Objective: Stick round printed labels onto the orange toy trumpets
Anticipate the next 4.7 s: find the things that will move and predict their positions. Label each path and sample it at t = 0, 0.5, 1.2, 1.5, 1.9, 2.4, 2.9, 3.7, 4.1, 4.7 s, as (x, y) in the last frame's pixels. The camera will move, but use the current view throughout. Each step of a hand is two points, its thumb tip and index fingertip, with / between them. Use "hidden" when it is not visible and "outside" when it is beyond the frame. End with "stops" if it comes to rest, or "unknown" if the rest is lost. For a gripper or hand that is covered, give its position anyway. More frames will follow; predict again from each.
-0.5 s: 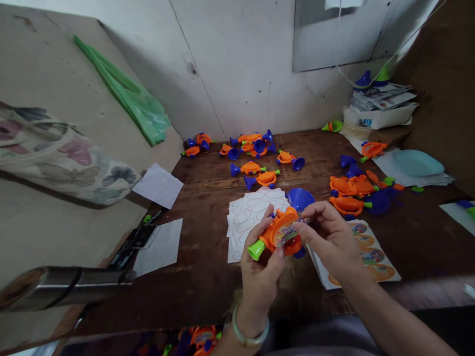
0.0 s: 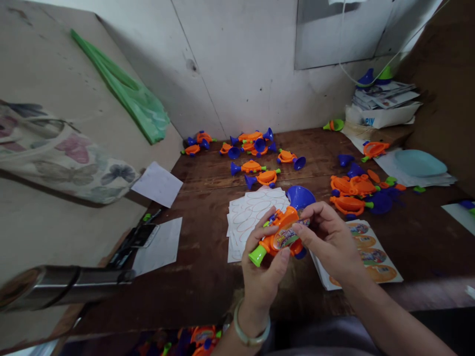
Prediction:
orange toy trumpet with blue bell: (282, 230) (280, 228) (247, 241) (197, 252) stops
nearly empty sticker sheet: (249, 222) (249, 222) (249, 222) (270, 228) (264, 231) (253, 255) (254, 272) (273, 268) (276, 263) (258, 213)
oval printed sticker: (287, 236) (287, 234) (255, 242) (223, 248) (197, 253) stops
oval orange sticker: hidden hidden (274, 231) (274, 231) (268, 235) (266, 259) (266, 275) (292, 273) (295, 265) (317, 260)
oval printed sticker: hidden hidden (270, 221) (270, 221) (263, 224) (258, 243) (269, 237) (297, 220) (309, 235) (327, 240)
left hand: (286, 248)/(277, 231) (279, 241)/(276, 232) (248, 251)/(248, 244) (222, 258)/(222, 244) (256, 243)/(257, 223) (250, 217)/(244, 203) (259, 237)/(257, 223) (254, 217)/(247, 212) (259, 213)/(253, 209) (266, 181)/(261, 174)
right hand: (289, 228)/(302, 222) (289, 224)/(296, 223) (307, 207)/(325, 180) (295, 225)/(293, 217) (268, 219)/(270, 211) (270, 236)/(261, 229) (285, 250)/(277, 258) (300, 251)/(302, 225) (304, 251)/(294, 242) (321, 259)/(315, 259)

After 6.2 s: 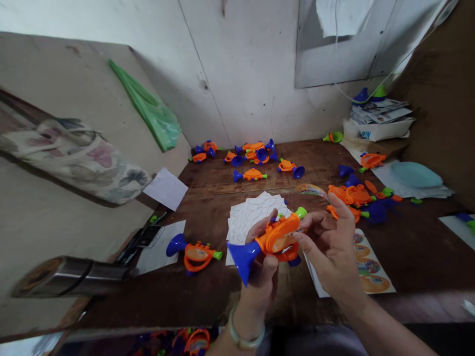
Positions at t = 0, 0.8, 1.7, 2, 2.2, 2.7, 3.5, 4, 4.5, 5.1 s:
orange toy trumpet with blue bell: (276, 238) (277, 235) (275, 238) (292, 215) (277, 237) (271, 235) (271, 235) (272, 233) (277, 230) (274, 233)
oval printed sticker: (315, 190) (308, 188) (302, 181) (318, 172) (263, 204) (276, 242) (278, 240) (278, 236) (286, 243) (286, 243)
left hand: (271, 260)/(265, 223) (279, 243)/(268, 225) (274, 244)/(262, 220) (290, 253)/(268, 222) (286, 251)/(266, 219) (279, 256)/(266, 220) (274, 245)/(268, 224) (274, 245)/(265, 224) (279, 255)/(271, 230) (290, 264)/(271, 220)
right hand: (296, 233)/(325, 196) (293, 229)/(316, 194) (293, 218)/(315, 184) (293, 228)/(326, 191) (274, 269)/(281, 216) (278, 227)/(284, 226) (280, 229)/(282, 229) (281, 226)/(281, 227) (291, 233)/(291, 236) (288, 228)/(295, 225)

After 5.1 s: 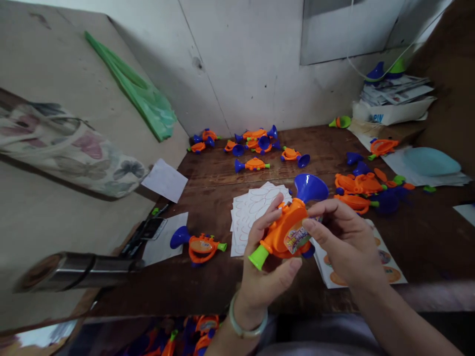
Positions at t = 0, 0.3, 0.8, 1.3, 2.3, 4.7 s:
left hand: (303, 262)/(281, 214) (300, 251)/(284, 217) (294, 246)/(284, 218) (289, 243)/(282, 218) (284, 247)/(280, 225) (203, 217)/(203, 214)
right hand: (298, 222)/(307, 219) (294, 224)/(302, 222) (295, 221)/(304, 220) (294, 222)/(302, 220) (294, 220)/(292, 220) (331, 220)/(320, 212)

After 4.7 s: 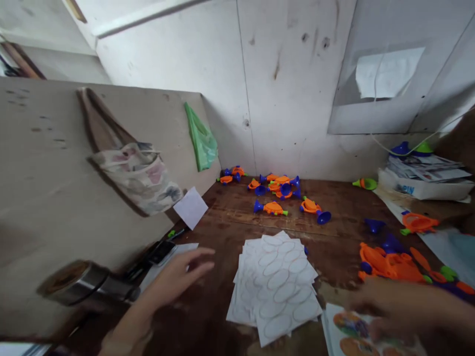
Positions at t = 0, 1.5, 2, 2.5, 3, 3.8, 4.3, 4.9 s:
bunch of orange toy trumpets: (279, 186) (287, 215) (298, 215) (300, 226) stops
orange toy trumpet with blue bell: (226, 179) (255, 207) (259, 213) stops
sheet of oval printed stickers: (364, 336) (364, 336) (364, 336) (364, 336) (374, 355) outside outside outside
left hand: (214, 260)/(215, 254) (257, 209)/(259, 207) unknown
right hand: (356, 306)/(342, 290) (277, 210)/(275, 203) (311, 218)/(306, 212) (365, 335)/(361, 333) outside outside outside/(405, 342) outside

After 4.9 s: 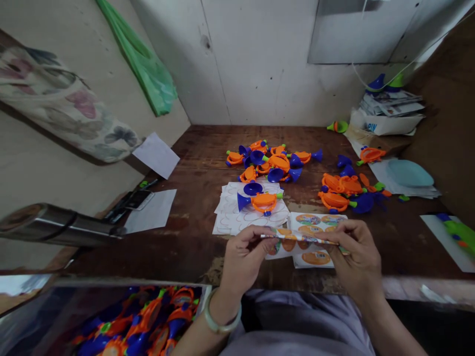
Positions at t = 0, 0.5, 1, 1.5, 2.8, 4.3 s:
orange toy trumpet with blue bell: (263, 203) (263, 203) (263, 203) (263, 203) (263, 203) (278, 233)
sheet of oval printed stickers: (297, 238) (289, 242) (282, 234) (288, 248) (322, 229) (334, 225)
oval orange sticker: hidden hidden hidden hidden (291, 296) (300, 239)
oval printed sticker: hidden hidden (270, 223) hidden (301, 284) (346, 190)
left hand: (276, 238)/(276, 237) (276, 245)/(289, 241) (265, 245)/(283, 236) (284, 250)/(283, 242) (299, 215)/(297, 203) (302, 272)/(278, 218)
right hand: (327, 235)/(313, 237) (294, 239)/(284, 241) (292, 235)/(282, 238) (295, 240)/(283, 248) (313, 290)/(303, 303) (297, 233)/(348, 196)

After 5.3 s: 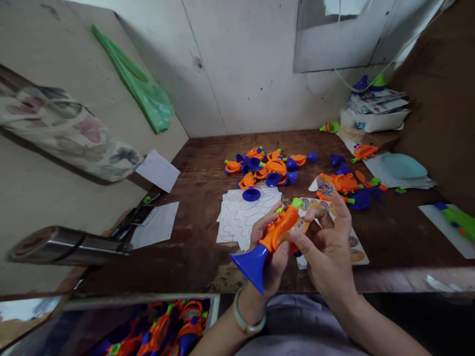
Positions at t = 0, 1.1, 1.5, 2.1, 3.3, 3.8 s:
orange toy trumpet with blue bell: (278, 233) (278, 232) (269, 231) (272, 232) (272, 229) (268, 229)
oval orange sticker: (295, 231) (285, 234) hidden hidden hidden hidden
oval printed sticker: (323, 186) (308, 180) (273, 220) (280, 222) (287, 232) (284, 233)
left hand: (288, 240)/(275, 218) (274, 242)/(268, 216) (278, 244)/(260, 213) (282, 249)/(267, 213) (276, 246)/(266, 213) (273, 245)/(261, 210)
right hand: (289, 231)/(328, 194) (295, 216)/(323, 180) (267, 264)/(281, 220) (296, 227)/(295, 224) (277, 237)/(295, 224) (280, 237)/(291, 226)

